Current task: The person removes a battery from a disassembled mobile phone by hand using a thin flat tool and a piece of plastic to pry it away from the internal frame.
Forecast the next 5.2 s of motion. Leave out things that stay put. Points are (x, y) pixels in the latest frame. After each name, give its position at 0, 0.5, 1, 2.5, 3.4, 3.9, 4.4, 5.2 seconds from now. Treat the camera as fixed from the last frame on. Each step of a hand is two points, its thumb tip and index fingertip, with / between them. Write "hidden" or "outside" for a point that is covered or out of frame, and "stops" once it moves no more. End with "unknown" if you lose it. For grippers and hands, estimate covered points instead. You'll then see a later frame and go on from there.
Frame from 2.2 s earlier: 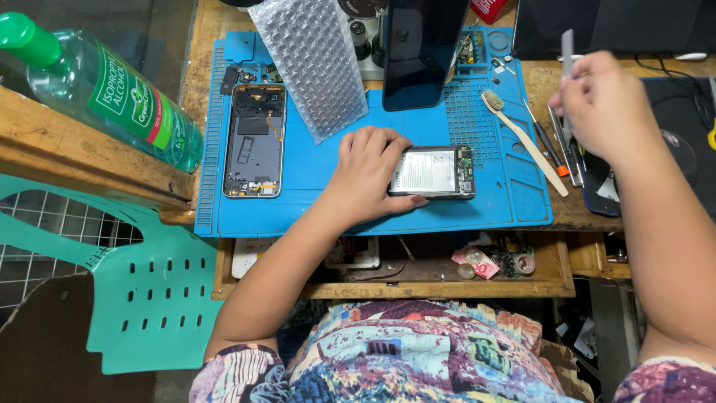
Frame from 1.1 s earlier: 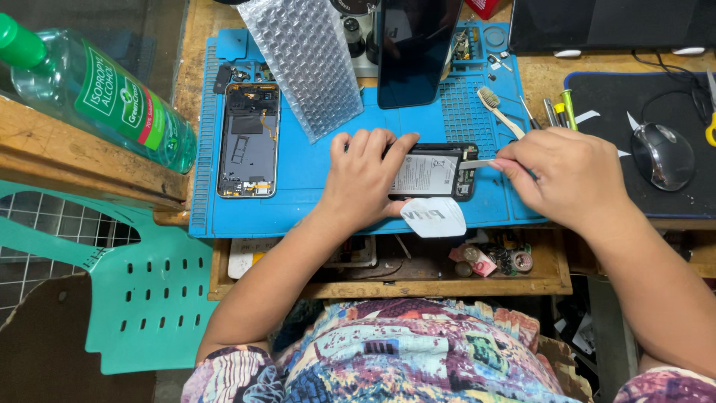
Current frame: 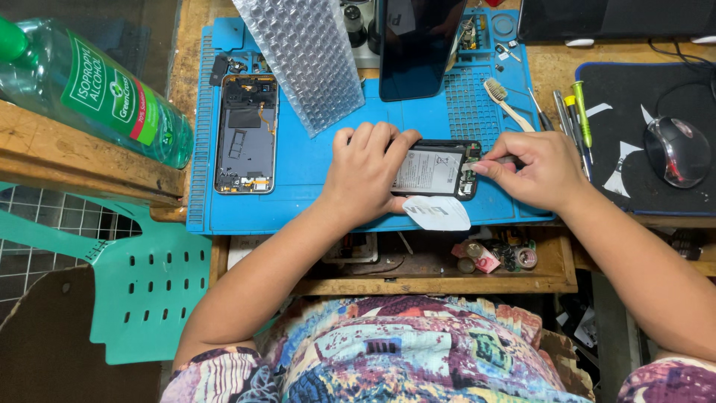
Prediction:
thin flat metal pry tool: (488, 165) (486, 181) (511, 179) (488, 175) (482, 184) (474, 184) (476, 186) (482, 188)
left hand: (415, 213)/(415, 135) (430, 215)/(446, 139) (429, 206)/(443, 135) (425, 208)/(443, 138) (426, 206)/(441, 137) (419, 206)/(443, 137) (430, 211)/(441, 139) (417, 206)/(444, 137)
right hand: (475, 170)/(489, 165) (482, 185)/(501, 185) (522, 186)/(535, 190) (482, 178)/(500, 176) (486, 191)/(515, 199) (473, 186)/(502, 193) (476, 188)/(500, 191) (482, 193)/(520, 193)

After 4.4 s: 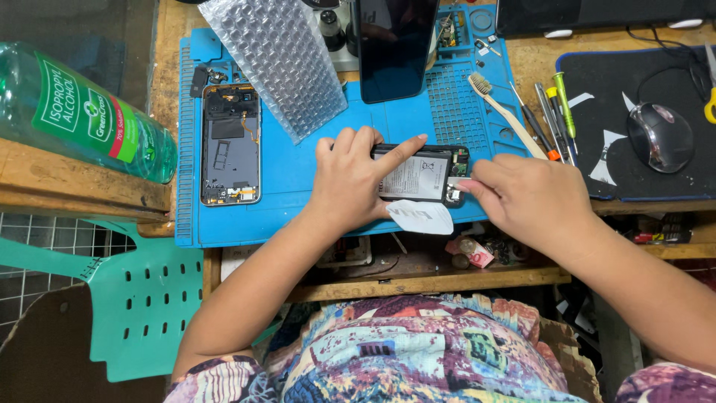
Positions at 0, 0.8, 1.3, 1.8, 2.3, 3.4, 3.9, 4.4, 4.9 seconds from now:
thin flat metal pry tool: (462, 182) (468, 185) (468, 190) (467, 194) (467, 192) (495, 178) (476, 183) (443, 176) (440, 171)
phone battery with white label: (415, 177) (415, 177) (413, 176) (412, 176) (414, 177) (417, 176) (423, 189) stops
left hand: (419, 209)/(424, 138) (406, 205)/(427, 135) (412, 205)/(424, 133) (419, 209)/(424, 133) (417, 207)/(427, 134) (411, 209)/(422, 134) (400, 186)/(404, 155) stops
right hand: (462, 185)/(486, 187) (469, 189)/(506, 188) (468, 195)/(498, 202) (468, 199)/(496, 206) (466, 196)/(498, 205) (502, 189)/(526, 191) (485, 192)/(504, 190) (465, 188)/(481, 184) (451, 176)/(467, 168)

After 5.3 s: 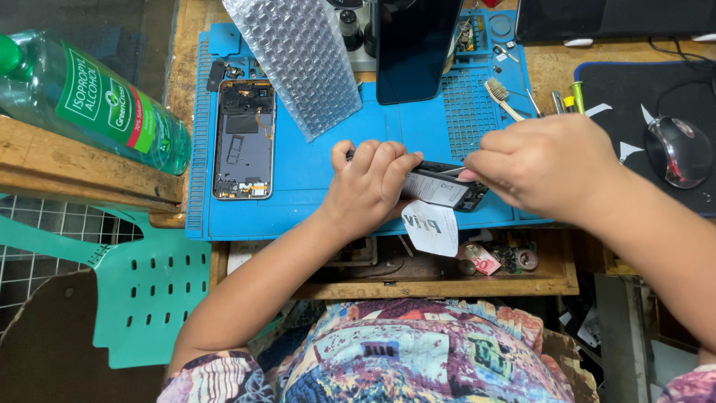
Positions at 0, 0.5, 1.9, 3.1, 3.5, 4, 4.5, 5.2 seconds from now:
black phone frame with screen: (423, 181) (425, 182) (424, 156) (422, 150) (418, 150) (411, 154) (424, 149) (424, 150)
thin flat metal pry tool: (455, 171) (457, 173) hidden (451, 146) (426, 151) (412, 157) (407, 165) (411, 169)
phone battery with white label: (434, 189) (426, 187) hidden (430, 156) (417, 161) hidden hidden (440, 161)
left hand: (415, 194)/(414, 155) (406, 207)/(378, 119) (405, 170)/(411, 152) (396, 164)/(408, 147) (391, 160)/(409, 146) (392, 160)/(410, 147) (396, 163)/(409, 147) (398, 163)/(409, 146)
right hand: (464, 178)/(482, 169) (496, 179)/(473, 167) (467, 154)/(466, 144) (490, 136)/(472, 129) (456, 139)/(448, 134) (443, 137)/(449, 143) (434, 160)/(433, 150) (438, 171)/(432, 159)

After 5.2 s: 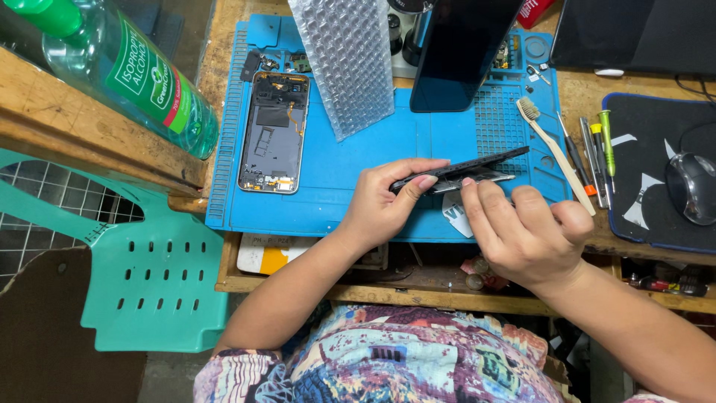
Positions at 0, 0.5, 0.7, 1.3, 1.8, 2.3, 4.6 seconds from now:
black phone frame with screen: (460, 168) (446, 175) (436, 178) (455, 167) (464, 167) (468, 192) (466, 189)
thin flat metal pry tool: (450, 186) (449, 182) hidden hidden hidden (562, 204) (536, 166)
phone battery with white label: (474, 180) hidden hidden hidden (477, 182) (479, 201) (478, 206)
left hand: (432, 177)/(444, 163) (434, 183)/(445, 165) (434, 185)/(445, 167) (432, 175)/(445, 163) (433, 175)/(446, 164) (440, 208)/(450, 187) (433, 205)/(440, 190)
right hand: (478, 191)/(473, 179) (483, 179)/(471, 163) (471, 182)/(478, 184) (467, 185)/(481, 197) (467, 194)/(471, 190) (614, 221)/(599, 205) unknown

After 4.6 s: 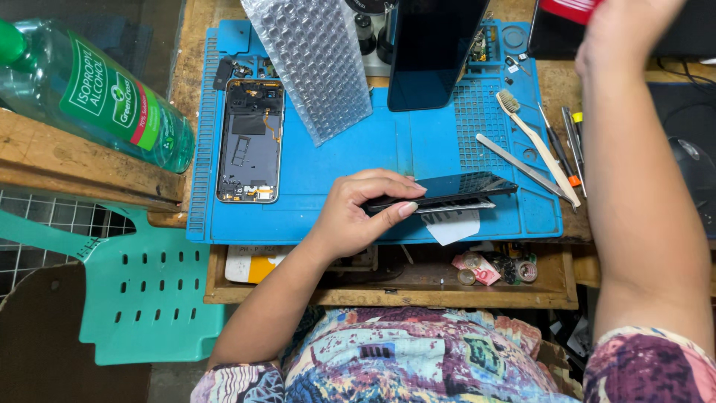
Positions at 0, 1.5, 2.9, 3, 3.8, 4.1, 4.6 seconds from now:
black phone frame with screen: (443, 190) (429, 187) (442, 183) stops
red squeeze bottle: hidden (500, 208) (495, 195) (494, 195) (512, 189) (491, 200) (473, 208)
phone battery with white label: (456, 207) (437, 200) (442, 201) (440, 201) (444, 198) (437, 202) hidden
left hand: (412, 209)/(418, 193) (411, 201)/(417, 186) (423, 227)/(426, 190) (424, 227)/(426, 190) (424, 228)/(425, 189) stops

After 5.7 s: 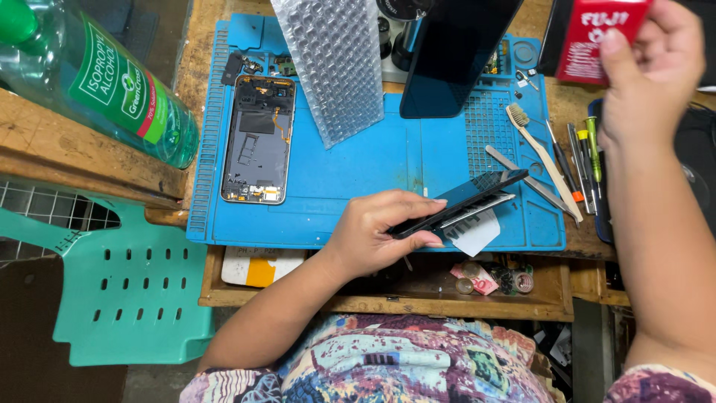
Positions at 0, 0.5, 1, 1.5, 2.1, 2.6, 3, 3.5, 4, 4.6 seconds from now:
red squeeze bottle: (601, 36) (525, 12) (524, 20) (522, 28) (522, 28) hidden hidden hidden hidden hidden
phone battery with white label: (478, 210) (479, 213) (478, 212) (478, 215) (473, 225) (468, 228) (466, 226) stops
left hand: (437, 244)/(441, 206) (436, 254)/(442, 210) (436, 250)/(441, 209) (436, 246)/(442, 211) (433, 238)/(441, 213) (432, 232)/(440, 211) (432, 222)/(439, 203) (431, 215)/(438, 198) stops
right hand: (609, 39)/(644, 9) (532, 0)/outside unknown

